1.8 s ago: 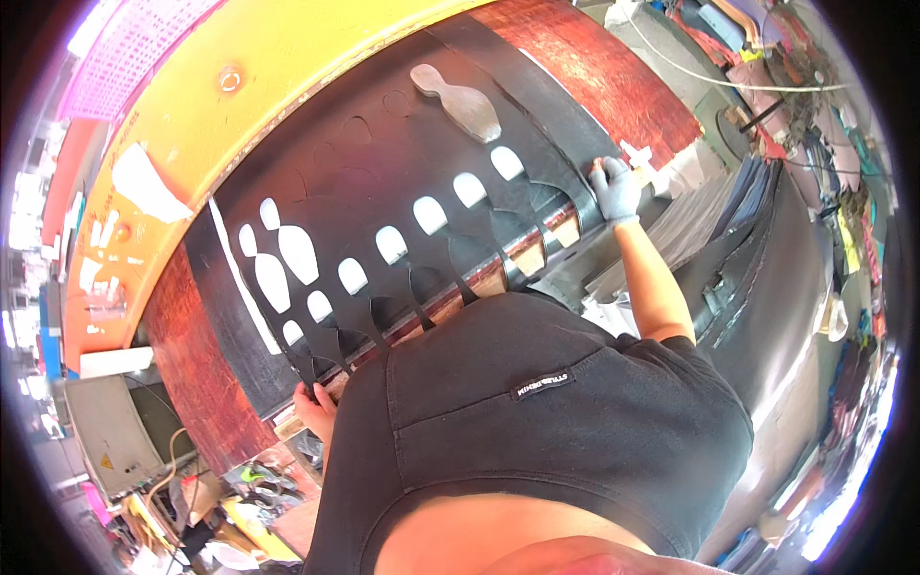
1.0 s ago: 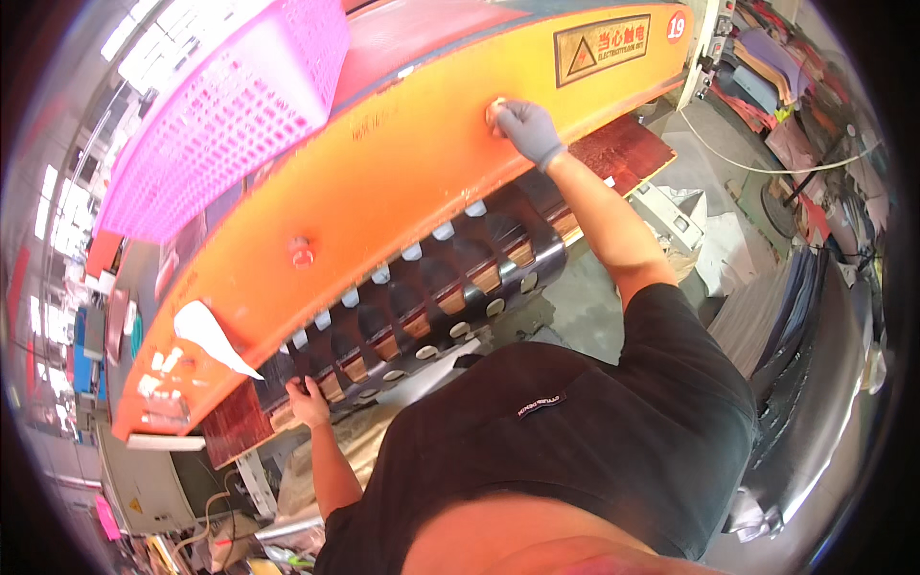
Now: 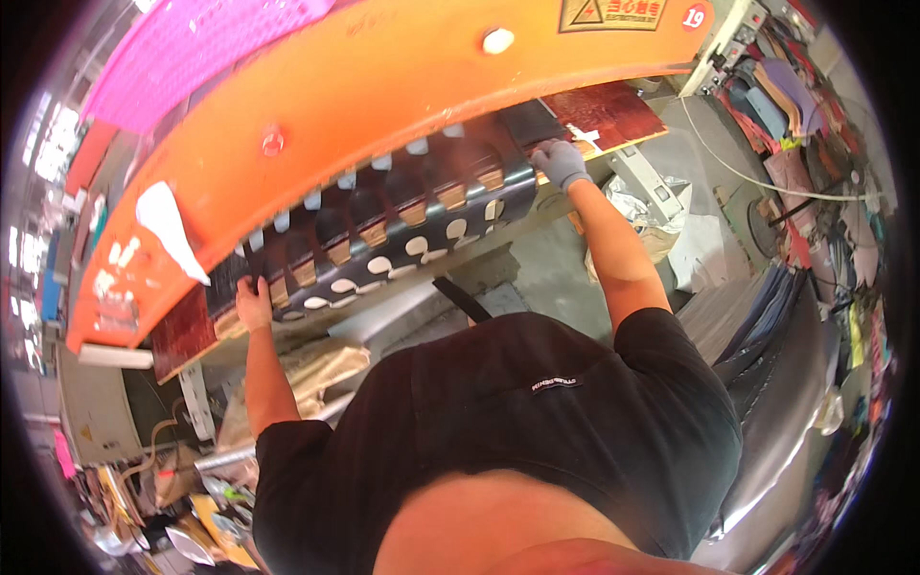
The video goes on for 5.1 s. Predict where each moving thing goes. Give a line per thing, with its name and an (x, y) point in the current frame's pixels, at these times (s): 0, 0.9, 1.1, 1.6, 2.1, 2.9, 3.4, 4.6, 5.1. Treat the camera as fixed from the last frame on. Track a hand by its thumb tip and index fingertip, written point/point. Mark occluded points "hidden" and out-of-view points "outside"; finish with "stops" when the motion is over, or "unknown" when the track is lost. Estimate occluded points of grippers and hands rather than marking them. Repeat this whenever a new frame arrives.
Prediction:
sole-shaped metal cutting die: hidden (522, 204) (550, 231) (639, 246) (641, 265) stops
black sheet with sole-shaped cutouts: (377, 208) (377, 208) (377, 208) (377, 208) (439, 280) (468, 306) (431, 325) (438, 332) (435, 350)
red wooden sliding board with cutting pad: (385, 201) (438, 322) stops
left hand: (261, 277)/(250, 278) (349, 456)/(331, 450) (362, 477)/(342, 471) (327, 455)/(311, 446) (287, 346)/(294, 350) (285, 296)/(282, 303) (259, 336)/(265, 340) (389, 446)/(369, 431) (395, 445)/(372, 426)
right hand: (534, 153)/(536, 156) (525, 228)/(537, 185) (550, 229)/(546, 207) (626, 252)/(633, 223) (606, 273)/(607, 251) (634, 286)/(647, 280) (588, 350)/(590, 344) (602, 325)/(599, 321) (605, 329)/(602, 327)

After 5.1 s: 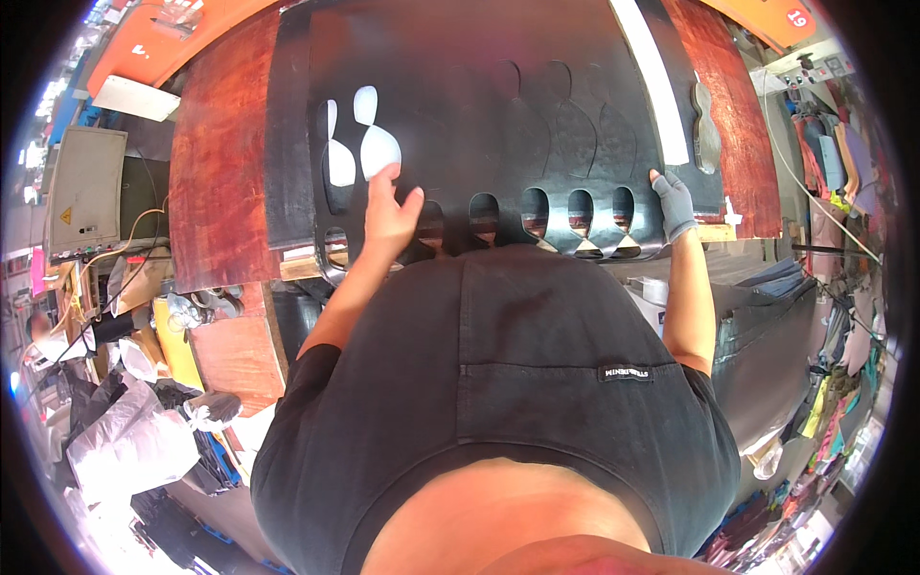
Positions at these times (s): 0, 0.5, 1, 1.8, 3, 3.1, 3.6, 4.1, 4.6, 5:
black sheet with sole-shaped cutouts: (482, 129) (492, 112) stops
bunch of black cut sole pieces: hidden (424, 137) (480, 57) (460, 119) (574, 56) (590, 40) (582, 108) (655, 48) (629, 120) (666, 79)
left hand: (416, 191)/(397, 165) (405, 145)/(416, 148) (403, 158)/(370, 131) (464, 126)/(471, 127) (506, 123)/(503, 115) (501, 122)/(487, 103) (566, 130)/(562, 137) (573, 147)/(561, 127) (613, 138)/(608, 145) (599, 118)/(588, 116)
right hand: (652, 173)/(647, 174) (522, 168)/(532, 126) (509, 44)/(504, 46) (479, 170)/(478, 135) (588, 71)/(590, 63) (613, 53)/(610, 47) (580, 158)/(585, 130) (668, 56)/(665, 50) (627, 169)/(636, 138) (672, 85)/(670, 74)

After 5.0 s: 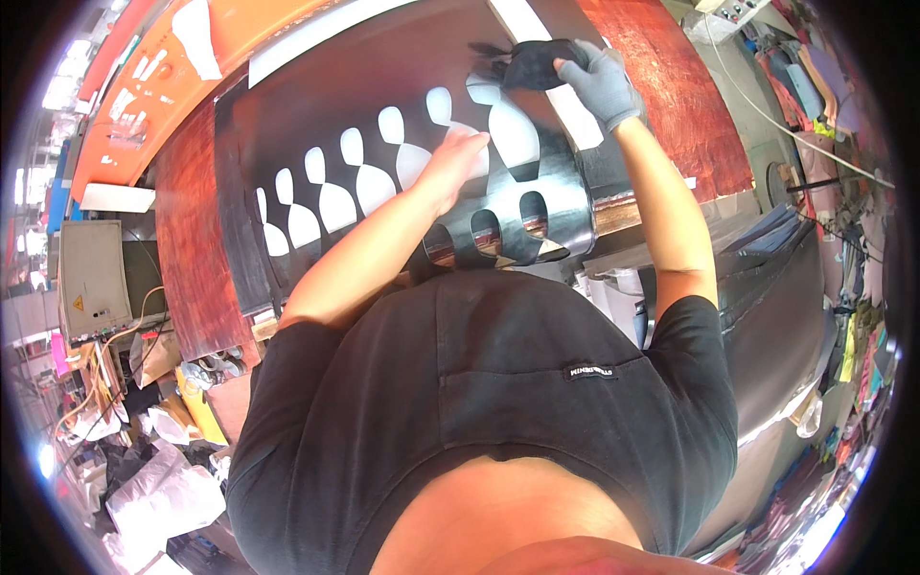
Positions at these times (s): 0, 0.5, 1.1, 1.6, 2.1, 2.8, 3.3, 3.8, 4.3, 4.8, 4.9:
sole-shaped metal cutting die: (620, 93) (620, 93) (620, 93) (620, 93) (620, 93) (628, 80) (370, 96) (306, 136) (321, 131) (335, 128) (334, 128)
black sheet with sole-shaped cutouts: (402, 151) (402, 151) (426, 138) (408, 154) (416, 173) (406, 170) (383, 171) stops
bunch of black cut sole pieces: (532, 65) (412, 166) (199, 297) stops
left hand: (482, 132)/(479, 130) (424, 113)/(436, 112) (200, 287)/(201, 282) (266, 229)/(276, 227) (283, 248)/(276, 244) (290, 188)/(277, 172) (284, 206)/(279, 191) stops
right hand: (553, 66)/(555, 54) (449, 197)/(418, 164) (602, 146)/(606, 150) (588, 142)/(590, 148) (622, 177)/(625, 189) (622, 98)/(633, 77) (336, 106)/(344, 71) (276, 167)/(287, 122) (280, 153)/(303, 118) (276, 139)/(297, 124) (276, 140)/(296, 126)

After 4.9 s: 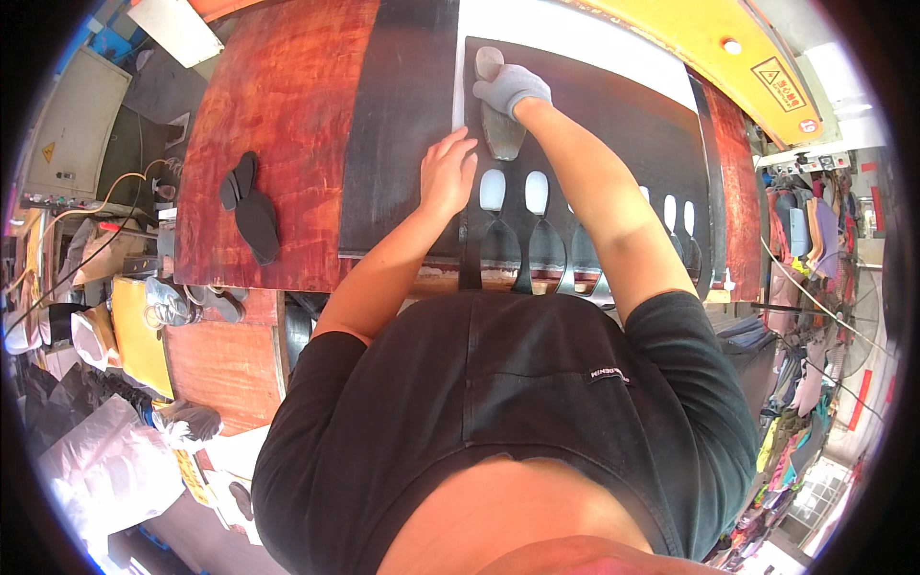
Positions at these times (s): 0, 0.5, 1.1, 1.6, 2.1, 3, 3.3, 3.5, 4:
sole-shaped metal cutting die: (497, 109) (492, 109) (475, 11) (475, 11) (475, 11) (475, 11) (475, 11) (475, 11) (470, 67)
red wooden sliding board with cutting pad: (543, 165) (543, 165) (538, 162) (541, 84) (549, 58) (549, 43) (545, 49) (552, 65) (556, 117)
left hand: (473, 160)/(473, 143) (471, 159)/(472, 142) (429, 262)/(418, 266) (443, 121)/(423, 132) (434, 24)/(417, 40) (431, 10)/(417, 21) (435, 48)/(422, 61) (438, 89)/(424, 105) (473, 132)/(473, 120)
right hand: (482, 88)/(500, 89) (476, 89)/(495, 90) (670, 255)/(684, 254) (666, 172)/(679, 169) (727, 50)/(721, 50) (682, 88)/(680, 96) (694, 127)/(691, 134) (694, 133)/(702, 135) (467, 84)/(491, 50)

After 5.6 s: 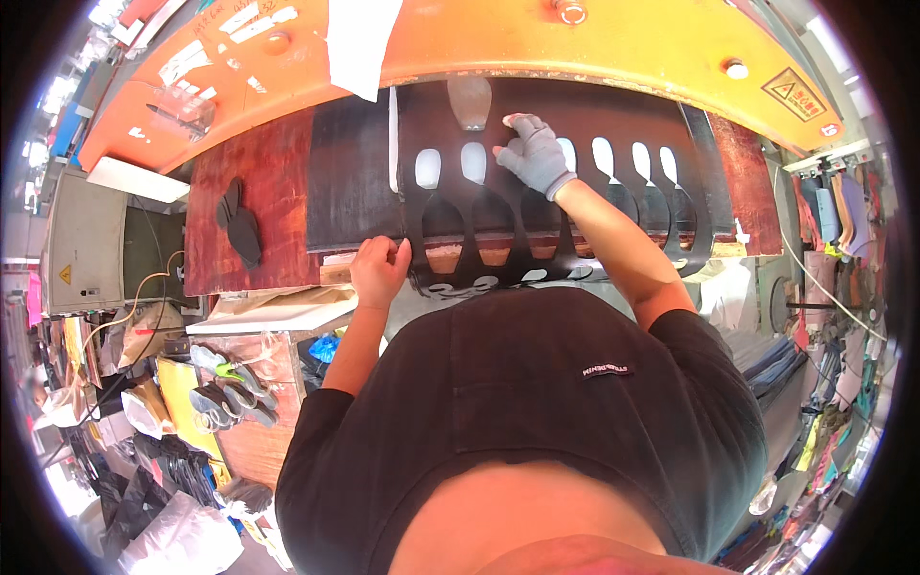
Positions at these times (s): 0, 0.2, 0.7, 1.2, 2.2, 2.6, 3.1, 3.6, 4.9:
sole-shaped metal cutting die: (469, 98) (469, 98) (469, 98) (469, 98) (469, 98) (469, 98) (515, 192) (542, 192) (517, 93)
red wooden sliding board with cutting pad: (517, 170) (516, 174) (541, 149) (536, 132) (529, 182) (526, 250) (527, 292) (527, 292) (545, 158)
left hand: (407, 243)/(393, 257) (408, 234)/(393, 250) (398, 166)/(384, 182) (384, 142)/(372, 156) (406, 259)/(395, 278) (431, 367)/(421, 379) (502, 329)/(496, 301) (495, 324)/(491, 298) (406, 220)/(393, 241)
right hand: (503, 148)/(512, 121) (529, 159)/(536, 140) (745, 95)/(736, 93) (694, 134)/(695, 138) (724, 235)/(721, 240) (631, 223)/(644, 194) (496, 234)/(506, 191) (526, 235)/(536, 192) (745, 94)/(738, 92)

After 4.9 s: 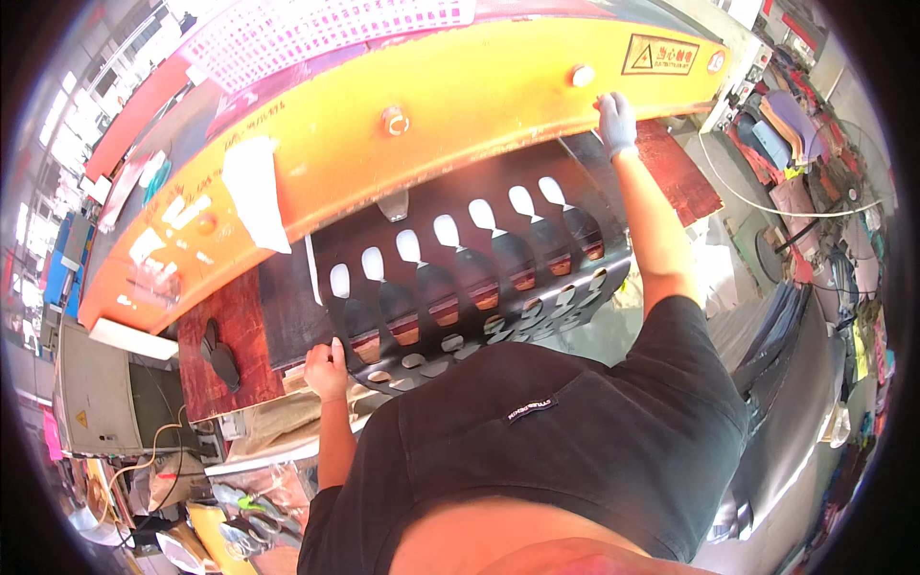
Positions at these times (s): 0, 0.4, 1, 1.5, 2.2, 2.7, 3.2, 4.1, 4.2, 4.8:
sole-shaped metal cutting die: (394, 206) (394, 206) (394, 206) (394, 206) (381, 148) (412, 139) (419, 140) (407, 132) (407, 131) (409, 143)
red wooden sliding board with cutting pad: (438, 252) (443, 223) (450, 217) (408, 203) (393, 187) (393, 187) (393, 187) (397, 192) (399, 193) (422, 204)
left hand: (336, 340)/(332, 360) (310, 286)/(306, 302) (312, 273)/(308, 291) (320, 275)/(312, 298) (381, 198)/(376, 181) (388, 204)/(383, 183) (306, 267)/(295, 259) (307, 284)/(305, 305) (308, 284)/(305, 303) (304, 273)/(301, 298)
right hand: (595, 100)/(591, 101) (577, 152)/(579, 157) (583, 176)/(587, 186) (601, 163)/(605, 168) (372, 154)/(380, 136) (401, 146)/(410, 131) (493, 142)/(502, 128) (414, 164)/(421, 127) (414, 164)/(420, 127) (565, 80)/(560, 86)

